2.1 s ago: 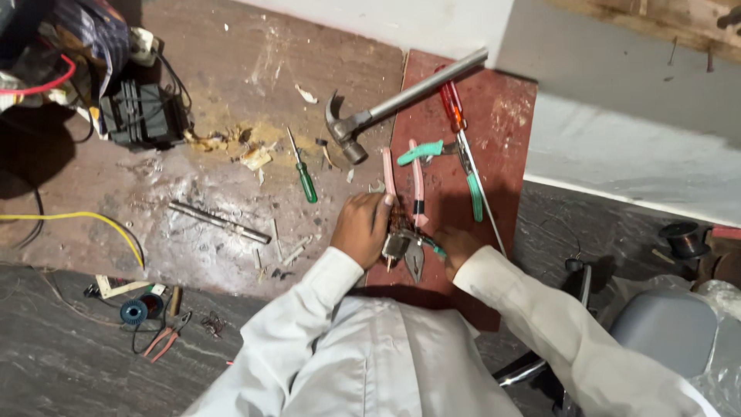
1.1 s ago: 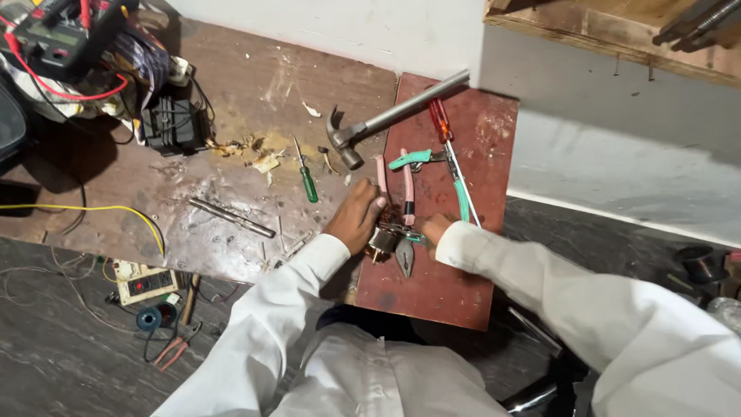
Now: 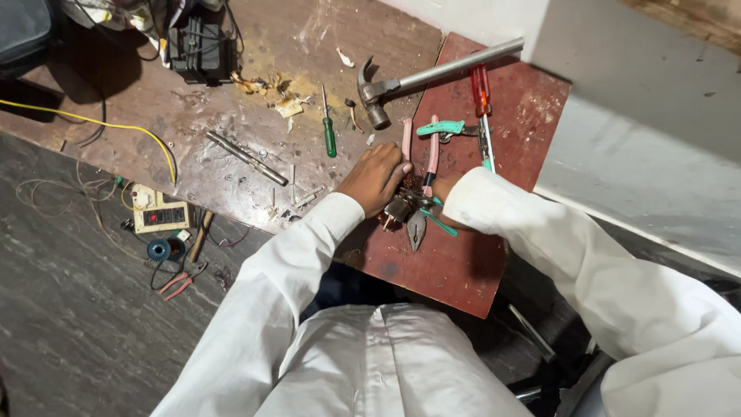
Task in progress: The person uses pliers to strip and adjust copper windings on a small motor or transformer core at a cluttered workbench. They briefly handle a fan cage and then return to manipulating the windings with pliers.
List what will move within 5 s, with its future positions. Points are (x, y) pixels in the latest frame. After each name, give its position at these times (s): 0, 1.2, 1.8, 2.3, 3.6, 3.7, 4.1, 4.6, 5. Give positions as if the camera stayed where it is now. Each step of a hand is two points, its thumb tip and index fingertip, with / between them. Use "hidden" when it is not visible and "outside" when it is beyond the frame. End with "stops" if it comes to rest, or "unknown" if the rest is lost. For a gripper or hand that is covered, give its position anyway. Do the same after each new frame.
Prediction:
motor core with copper windings: (398, 207) (397, 207) (400, 210) (409, 211) (411, 217) (413, 224) (409, 212) (399, 210) (405, 209)
teal-handled cutting pliers: (433, 211) (428, 214) (427, 215) (440, 218) (447, 228) (448, 239) (459, 221) (426, 242) (454, 207)
left hand: (404, 171)/(396, 169) (405, 171)/(400, 171) (406, 172)/(401, 172) (409, 176)/(404, 178) (416, 175)/(411, 174) (417, 176)/(411, 174) (420, 178)/(409, 174) (418, 169)/(410, 168) (421, 167)/(415, 169)
right hand: (435, 224)/(446, 223) (422, 231)/(429, 204) (425, 225)/(436, 214) (430, 237)/(437, 230) (426, 236)/(447, 201) (421, 233)/(442, 205) (446, 225)/(457, 226) (420, 235)/(439, 250) (455, 220)/(468, 223)

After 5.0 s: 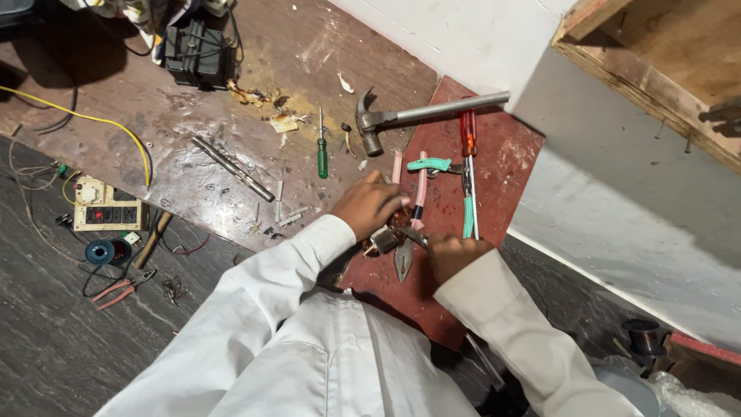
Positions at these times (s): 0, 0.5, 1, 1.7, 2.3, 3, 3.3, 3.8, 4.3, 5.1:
teal-handled cutting pliers: (427, 243) (405, 269) (404, 264) (418, 257) (446, 249) (426, 248) (426, 253) (418, 256) (426, 259) (422, 268)
right hand: (427, 255)/(437, 260) (403, 301)/(407, 282) (404, 281)/(390, 272) (427, 271)/(408, 261) (466, 273)/(448, 252) (442, 266)/(417, 235) (434, 271)/(419, 233) (421, 269)/(414, 245) (426, 284)/(407, 254) (435, 290)/(432, 273)

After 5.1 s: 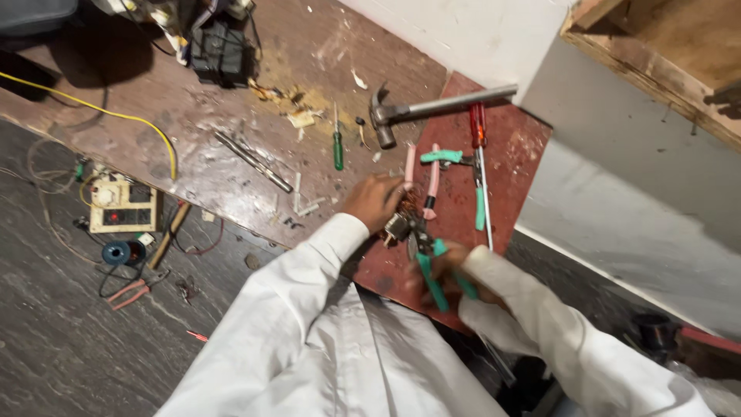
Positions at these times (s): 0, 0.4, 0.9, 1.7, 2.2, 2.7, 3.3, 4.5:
motor core with copper windings: (397, 225) (400, 216) (399, 220) (410, 191) (409, 199) (414, 191) (412, 192) (388, 188)
teal-handled cutting pliers: (432, 257) (443, 220) (446, 235) (449, 214) (460, 220) (471, 198) stops
left hand: (409, 185)/(407, 183) (402, 176)/(387, 185) (416, 191)/(403, 177) (419, 168)/(419, 161) (409, 183)/(425, 175) (404, 171)/(420, 154) (402, 178)/(416, 163) (379, 176)/(389, 158)
right hand: (443, 278)/(440, 261) (452, 239)/(453, 218) (450, 259)/(442, 227) (433, 270)/(438, 223) (438, 216)/(445, 200) (405, 200)/(423, 189) (414, 204)/(427, 188) (370, 210)/(408, 156)

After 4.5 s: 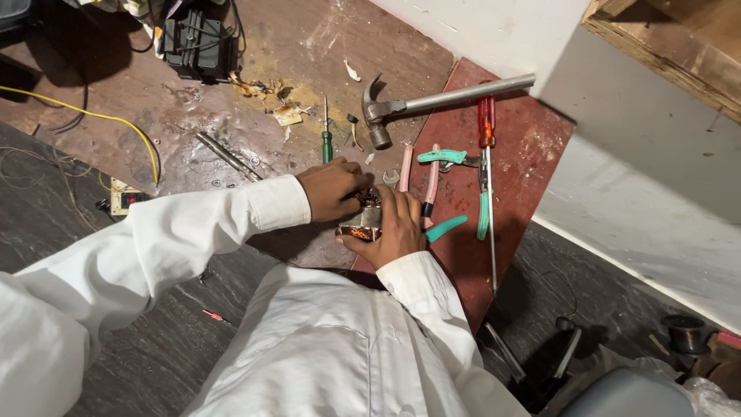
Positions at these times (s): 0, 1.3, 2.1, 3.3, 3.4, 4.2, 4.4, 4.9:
motor core with copper windings: (364, 218) (375, 213) (368, 208) (375, 208) (377, 208) (378, 220) stops
teal-handled cutting pliers: (431, 236) (407, 253) (427, 260) (425, 266) (425, 242) (413, 197) (412, 202) (411, 204)
left hand: (354, 204)/(366, 184) (352, 196)/(369, 178) (354, 184)/(356, 177) (350, 193)/(362, 174) (354, 192)/(362, 175) (361, 199)/(371, 182) stops
right hand: (344, 242)/(382, 183) (382, 253)/(415, 210) (419, 278)/(435, 255) (421, 293)/(424, 250) (429, 261)/(438, 214) (422, 216)/(416, 187) (427, 231)/(419, 193) (428, 227)/(419, 197)

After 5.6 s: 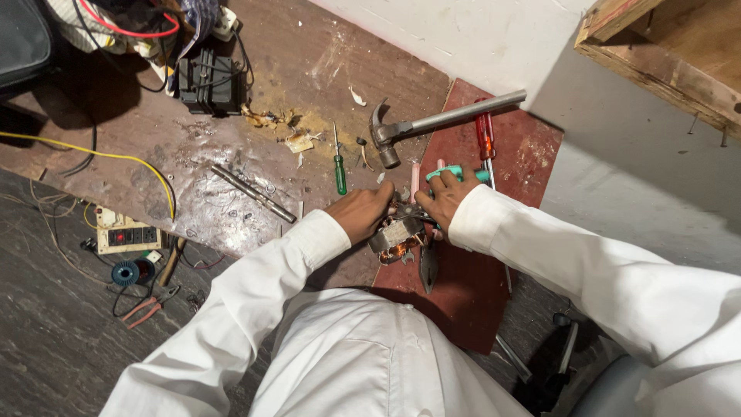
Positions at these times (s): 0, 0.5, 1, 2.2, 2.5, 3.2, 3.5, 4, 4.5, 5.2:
teal-handled cutting pliers: (432, 211) (435, 212) (432, 205) (437, 217) (444, 221) (434, 206) (431, 204) (431, 205) (417, 188) (423, 190)
left hand: (380, 209)/(381, 197) (378, 211)/(379, 198) (377, 217)/(388, 204) stops
right hand: (439, 232)/(429, 195) (446, 238)/(433, 199) (446, 228)/(426, 192) (436, 223)/(428, 200) (458, 231)/(448, 202) (444, 218)/(444, 200) (440, 217)/(443, 196) (439, 219)/(439, 193) (445, 226)/(435, 196) (442, 223)/(400, 196)

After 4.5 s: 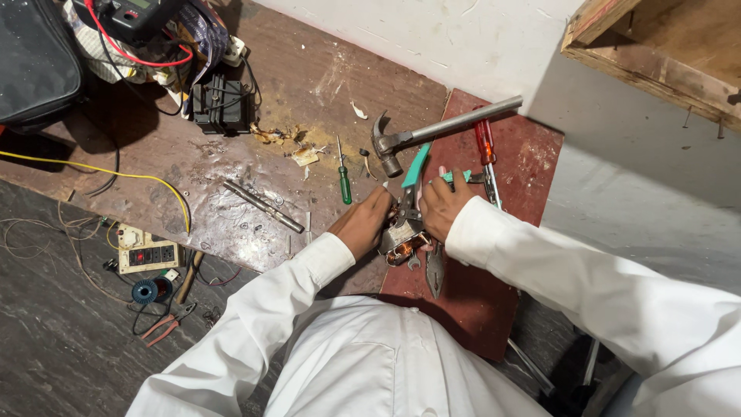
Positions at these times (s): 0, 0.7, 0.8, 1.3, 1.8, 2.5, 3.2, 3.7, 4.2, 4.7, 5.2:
motor core with copper windings: (402, 233) (403, 234) (403, 234) (401, 234) (404, 231) (401, 231) (404, 224) (395, 232) (392, 231) (377, 234) (380, 228)
teal-handled cutting pliers: (417, 189) (422, 192) (423, 193) (431, 206) (432, 186) (438, 209) (422, 267) stops
left hand: (374, 223)/(382, 205) (376, 223)/(385, 206) (377, 223)/(385, 207) (375, 229)/(387, 208) (375, 222)/(382, 206) (373, 214)/(377, 203) (394, 231)/(375, 213) (380, 224)/(376, 219) (377, 221)/(380, 204) (351, 204)/(352, 204) (370, 202)/(363, 201)
right hand: (446, 226)/(435, 196) (443, 223)/(400, 199) (442, 226)/(402, 201) (454, 228)/(425, 202) (427, 242)/(413, 199) (449, 237)/(426, 202) (414, 227)/(409, 195) (388, 208)/(380, 198) (396, 199)/(388, 193) (373, 256)/(381, 203) (370, 254)/(385, 194)

